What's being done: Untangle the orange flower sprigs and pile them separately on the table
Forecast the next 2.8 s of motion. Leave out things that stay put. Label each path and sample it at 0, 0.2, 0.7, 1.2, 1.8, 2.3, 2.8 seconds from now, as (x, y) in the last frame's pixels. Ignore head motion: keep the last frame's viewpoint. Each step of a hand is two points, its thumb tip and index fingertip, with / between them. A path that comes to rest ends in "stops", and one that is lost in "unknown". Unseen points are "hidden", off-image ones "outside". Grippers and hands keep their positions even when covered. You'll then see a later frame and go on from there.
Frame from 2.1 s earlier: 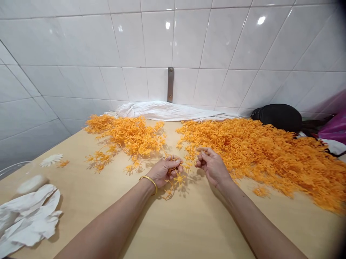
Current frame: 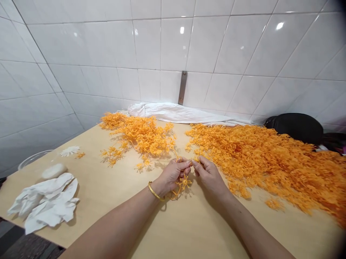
tangled orange flower sprig bunch: (182, 183) (177, 181) (182, 181) (178, 183) (171, 174) (179, 186) (209, 184)
left hand: (192, 162)/(187, 167) (189, 160)/(184, 164) (188, 157)/(184, 163) (183, 157)/(177, 161) (182, 154)/(177, 158) (197, 176)/(190, 177) (182, 153)/(181, 160)
right hand: (194, 160)/(199, 170) (217, 152)/(223, 161) (184, 174)/(189, 178) (189, 190)/(201, 194) (188, 160)/(185, 151) (175, 155)/(177, 164) (197, 156)/(202, 165)

